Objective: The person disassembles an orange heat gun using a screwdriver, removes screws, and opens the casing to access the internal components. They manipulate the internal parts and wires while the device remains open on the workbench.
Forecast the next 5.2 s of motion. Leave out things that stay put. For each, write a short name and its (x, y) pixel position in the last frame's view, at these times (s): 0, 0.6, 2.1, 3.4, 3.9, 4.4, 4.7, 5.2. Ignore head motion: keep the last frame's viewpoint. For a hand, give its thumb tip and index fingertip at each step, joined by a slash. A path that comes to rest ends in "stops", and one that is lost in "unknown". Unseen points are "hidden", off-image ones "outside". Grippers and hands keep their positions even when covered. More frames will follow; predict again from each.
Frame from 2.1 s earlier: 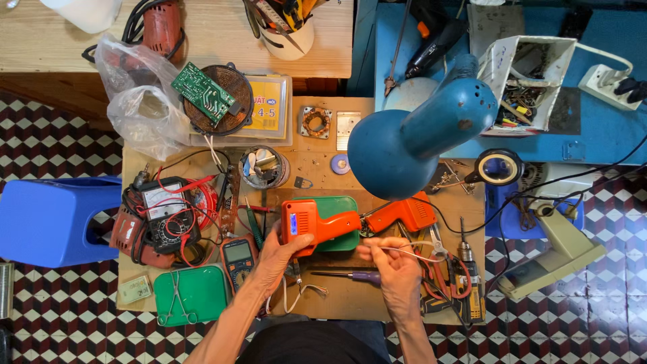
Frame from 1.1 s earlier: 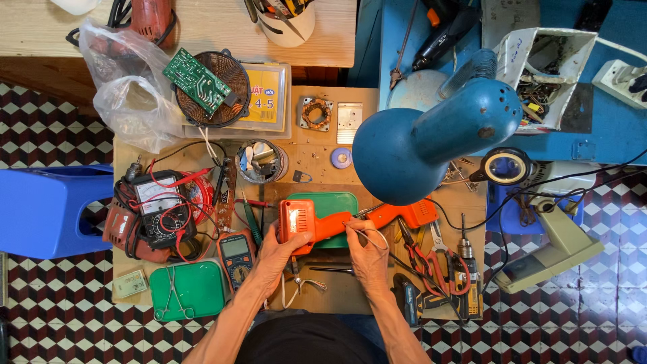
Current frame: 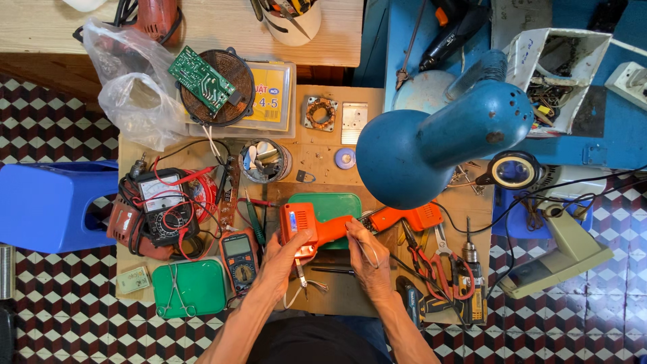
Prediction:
orange heat gun: (309, 227) (303, 231) (304, 294) (327, 262) (322, 281) (325, 273) (338, 265) (331, 264)
metal tweezers: (366, 249) (369, 244) (375, 255) (375, 255) (375, 255) (375, 255) (434, 270) (382, 251)
left hand: (307, 233)/(294, 226) (304, 238)/(292, 232) (297, 300)/(293, 280) (312, 249)/(320, 225) (313, 263)/(316, 246) (315, 251)/(324, 235) (327, 242)/(337, 227) (330, 246)/(335, 225)
right hand: (349, 235)/(350, 230) (346, 239)/(346, 232) (394, 276)/(399, 275) (361, 284)/(354, 259) (381, 270)/(382, 263) (402, 277)/(403, 267) (400, 264)/(395, 255) (349, 247)/(350, 239)

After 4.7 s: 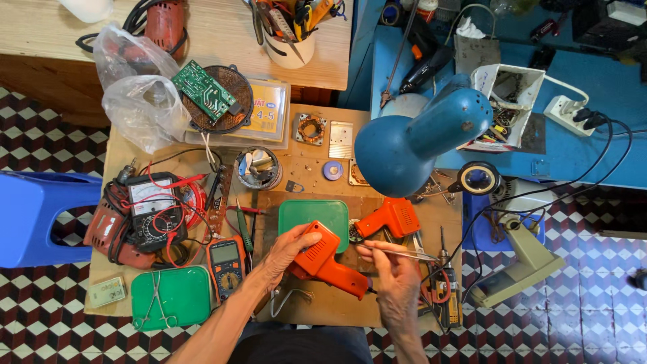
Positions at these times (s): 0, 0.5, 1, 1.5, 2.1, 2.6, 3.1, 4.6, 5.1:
orange heat gun: (322, 259) (316, 258) (313, 259) (311, 259) (308, 259) (311, 263) stops
metal tweezers: (406, 254) (362, 241) (346, 240) (342, 238) (334, 239) (335, 240) (341, 232) (333, 239) (332, 235)
right hand: (378, 251)/(374, 244) (335, 237)/(335, 231) (327, 237)/(329, 229) (325, 235)/(331, 229) (321, 237)/(323, 232) (324, 238)/(326, 233) (327, 234)/(330, 232) (322, 237)/(323, 231) (320, 238)/(323, 234)

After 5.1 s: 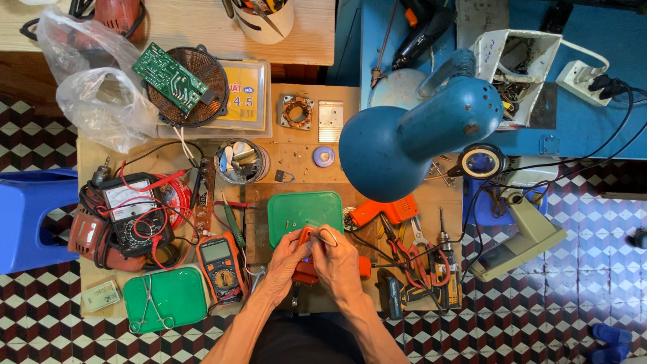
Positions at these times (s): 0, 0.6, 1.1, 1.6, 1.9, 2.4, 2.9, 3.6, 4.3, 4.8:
orange heat gun: (306, 263) (306, 263) (306, 263) (311, 251) (313, 256) (312, 256) (310, 256) (308, 255) (312, 250) (309, 257)
metal tweezers: (326, 236) (324, 242) (321, 245) (347, 255) (352, 244) (351, 246) (336, 249) (330, 243) (341, 258) (340, 250)
right hand: (313, 239)/(315, 235) (313, 241)/(314, 235) (313, 243)/(314, 236) (323, 244)/(324, 239) (326, 242)/(329, 236) (325, 242)/(328, 236) (317, 241)/(319, 234) (316, 237)/(318, 233) (325, 242)/(326, 238) (317, 241)/(323, 237)

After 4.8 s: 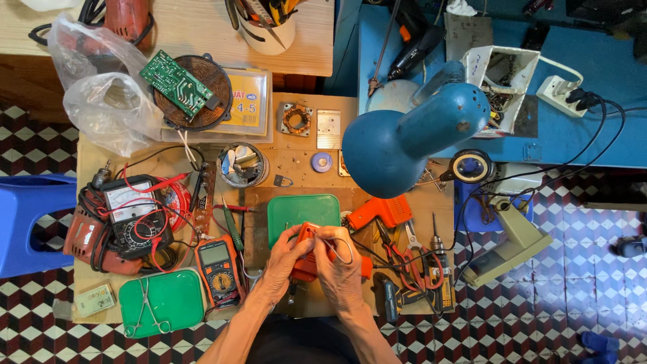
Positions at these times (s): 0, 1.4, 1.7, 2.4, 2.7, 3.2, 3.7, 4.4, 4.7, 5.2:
orange heat gun: (307, 259) (304, 260) (304, 260) (305, 259) (305, 257) (328, 276) (312, 243) (328, 290) (332, 282) (345, 286)
metal tweezers: (339, 249) (326, 243) (327, 244) (326, 244) (329, 240) (410, 255) hidden hidden hidden hidden
left hand: (308, 242)/(305, 226) (307, 243)/(307, 225) (307, 242)/(306, 226) (307, 242)/(304, 229) (311, 240)/(305, 226) (321, 258)/(313, 245) (291, 225)/(293, 210) (315, 262)/(330, 271) (290, 249)/(293, 258) (287, 230)/(283, 221)
right hand: (316, 241)/(323, 236) (313, 238)/(316, 235) (314, 238)/(317, 234) (313, 238)/(317, 236) (315, 235)/(319, 233) (392, 262)/(386, 256) (385, 305)/(378, 304) (363, 292)/(359, 260) (351, 301)/(352, 288) (368, 302)/(359, 282)

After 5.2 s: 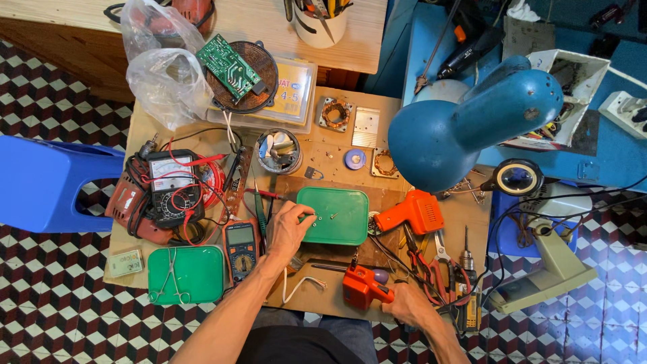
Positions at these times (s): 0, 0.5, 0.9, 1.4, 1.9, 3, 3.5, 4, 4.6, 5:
orange heat gun: (364, 286) (362, 282) (365, 279) (344, 286) (344, 286) (344, 286) (344, 286) (349, 305) (352, 295) (335, 257)
left hand: (313, 220)/(310, 211) (305, 218)/(305, 210) (310, 224)/(308, 219) (318, 225)/(316, 219) (290, 219)/(290, 218) (299, 208)/(307, 202) (340, 178)/(346, 177) (348, 182)/(353, 183) (340, 164)/(344, 159) (299, 233)/(325, 237)
right hand: (386, 306)/(379, 285) (394, 286)/(393, 283) (394, 280)/(391, 269) (368, 270)/(363, 243) (334, 216)/(334, 210) (319, 209)/(321, 204) (379, 246)/(381, 239) (361, 330)/(365, 318) (352, 328)/(362, 307) (371, 282)/(359, 274)

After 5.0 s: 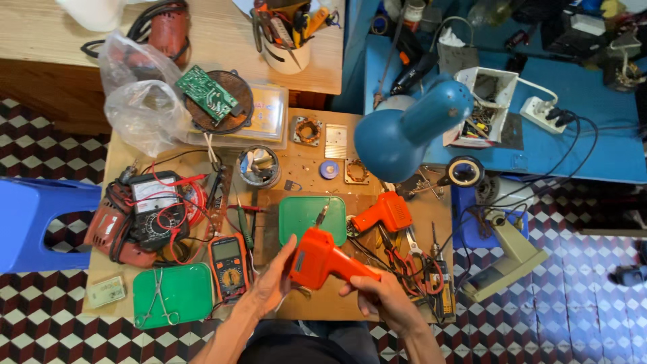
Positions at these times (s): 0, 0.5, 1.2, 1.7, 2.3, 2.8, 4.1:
orange heat gun: (323, 259) (317, 229) (318, 226) (316, 226) (320, 227) (333, 229) (317, 224)
left hand: (290, 240)/(313, 245) (298, 221)/(295, 213) (317, 240)/(290, 215) (315, 241)/(288, 215) (320, 245)/(295, 210) (329, 241)/(341, 223) (307, 234)/(314, 205)
right hand: (357, 276)/(346, 273) (339, 251)/(347, 227) (342, 248)/(349, 227) (340, 248)/(347, 227) (342, 250)/(348, 226) (349, 253)/(352, 223) (342, 241)/(346, 207)

